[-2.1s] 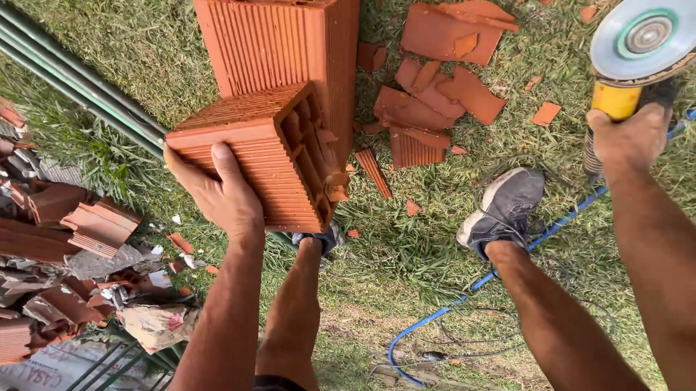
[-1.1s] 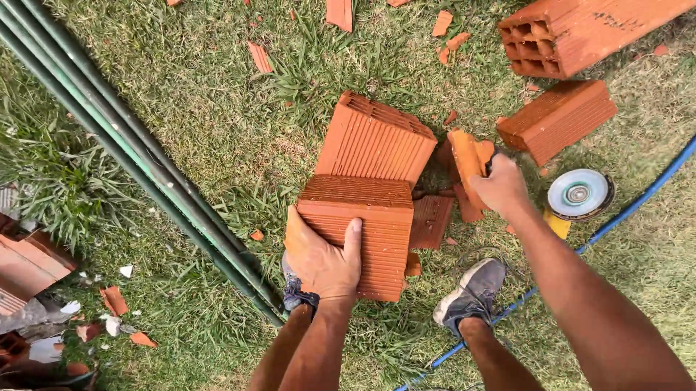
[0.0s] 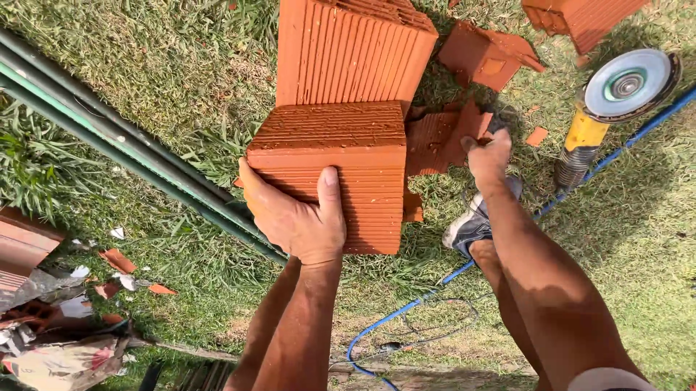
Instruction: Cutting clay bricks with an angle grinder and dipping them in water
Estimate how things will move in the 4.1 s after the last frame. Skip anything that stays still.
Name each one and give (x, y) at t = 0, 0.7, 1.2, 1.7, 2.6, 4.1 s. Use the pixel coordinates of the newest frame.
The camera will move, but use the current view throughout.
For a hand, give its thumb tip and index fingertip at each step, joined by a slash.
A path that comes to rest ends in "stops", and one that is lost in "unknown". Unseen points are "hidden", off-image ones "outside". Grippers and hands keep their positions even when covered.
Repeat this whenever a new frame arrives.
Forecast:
cut half clay brick: (332, 176) (333, 172) (336, 176) (335, 173) (333, 170) (335, 162)
bunch of flat brick shards: (459, 133) (451, 87) (470, 52) hidden hidden hidden
left hand: (334, 169)/(237, 159) (333, 164)/(240, 155) (333, 169)/(244, 160) (330, 164)/(238, 154) (331, 153)/(238, 149) (332, 142)/(240, 139)
right hand: (468, 142)/(483, 137) (429, 120)/(464, 98) (487, 79)/(504, 32) unknown

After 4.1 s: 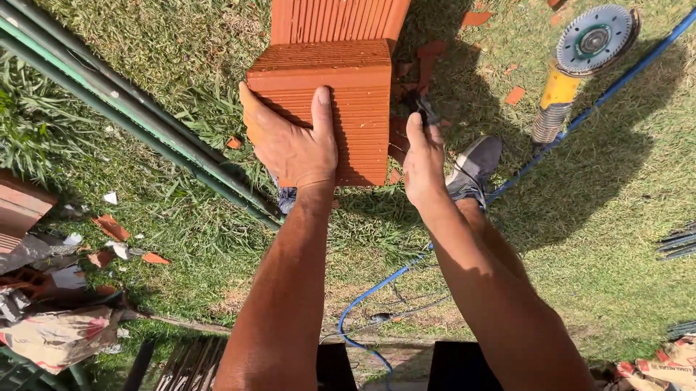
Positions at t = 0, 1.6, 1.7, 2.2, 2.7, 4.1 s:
cut half clay brick: (324, 111) hidden hidden outside stops
long ribbed clay brick: (339, 22) (339, 22) (339, 22) (339, 22) (330, 77) (322, 103)
left hand: (321, 92)/(237, 88) (431, 243)/(391, 219) (431, 244)/(390, 220) (305, 223)/(319, 220) (272, 168)/(294, 152) (259, 200)/(240, 184)
right hand: (411, 123)/(410, 126) (640, 190)/(658, 192) (626, 202)/(641, 202) (478, 172)/(507, 182) (327, 11)/outside (409, 153)/(432, 140)

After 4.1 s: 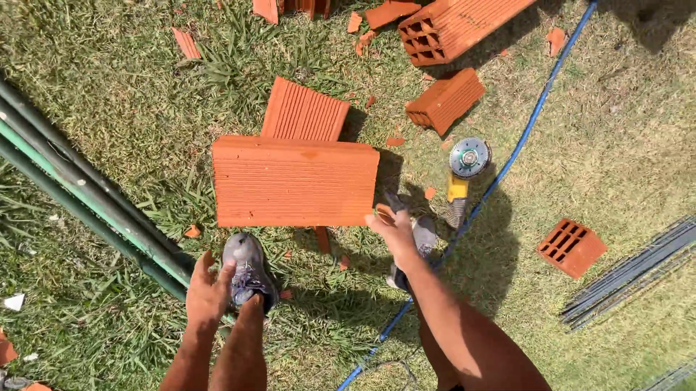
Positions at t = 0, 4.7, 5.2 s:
left hand: (234, 261)/(211, 251) outside unknown

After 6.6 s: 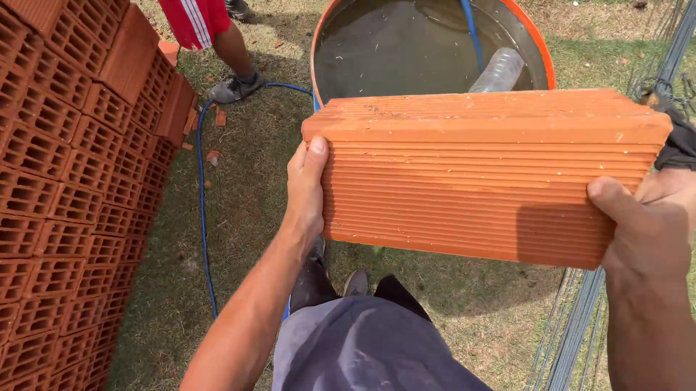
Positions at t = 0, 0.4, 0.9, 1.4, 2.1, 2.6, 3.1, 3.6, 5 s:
long ribbed clay brick: (478, 174) (496, 38) (418, 59) (392, 93) (395, 100) (393, 103) (390, 101) (386, 98) outside
left hand: (319, 143)/(333, 142) (356, 50)/(383, 66) (188, 171)/(179, 174) (204, 275)/(186, 285) (198, 265)/(168, 269) (197, 260)/(167, 266) (200, 261)/(170, 265) (202, 258)/(180, 264) (416, 20)/(398, 43)
right hand: (595, 178)/(618, 128) (565, 28)/(578, 4) (448, 44)/(467, 15) (397, 92)/(419, 87) (386, 99)/(415, 98) (384, 100)/(409, 96) (382, 98)/(407, 92) (378, 94)/(402, 90) outside

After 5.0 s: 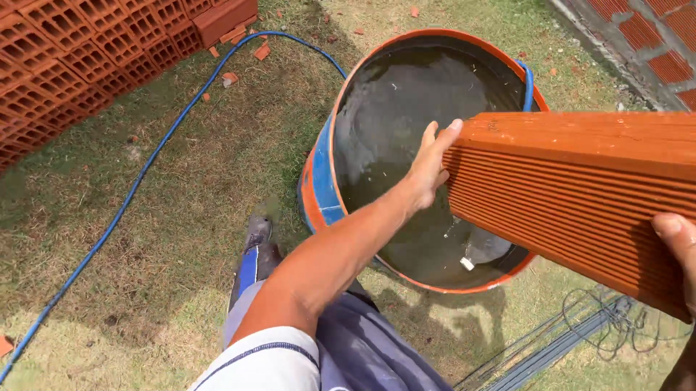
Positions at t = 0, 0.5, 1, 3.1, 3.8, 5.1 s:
long ribbed clay brick: (576, 195) (288, 215) outside hidden outside outside
left hand: (458, 124)/(435, 126) (209, 187)/(229, 74) outside unknown

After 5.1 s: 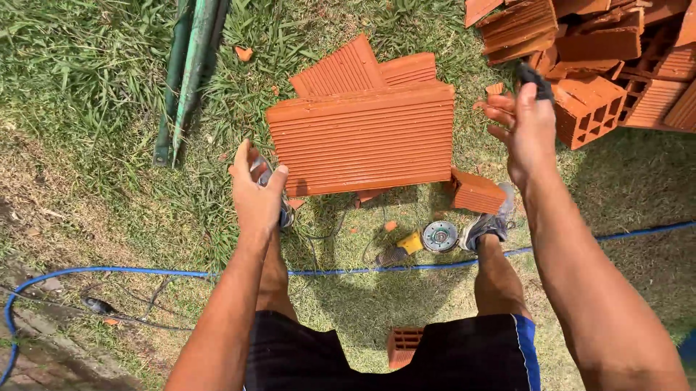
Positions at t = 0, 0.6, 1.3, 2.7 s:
yellow angle grinder: (416, 242) (416, 242) (418, 245) (439, 252)
left hand: (283, 170)/(246, 144) (344, 276)/(333, 248) (374, 301)/(367, 285) (426, 327)/(413, 295)
right hand: (529, 84)/(517, 85) (532, 182)/(562, 158) (401, 242)/(410, 252) (415, 281)/(420, 265)

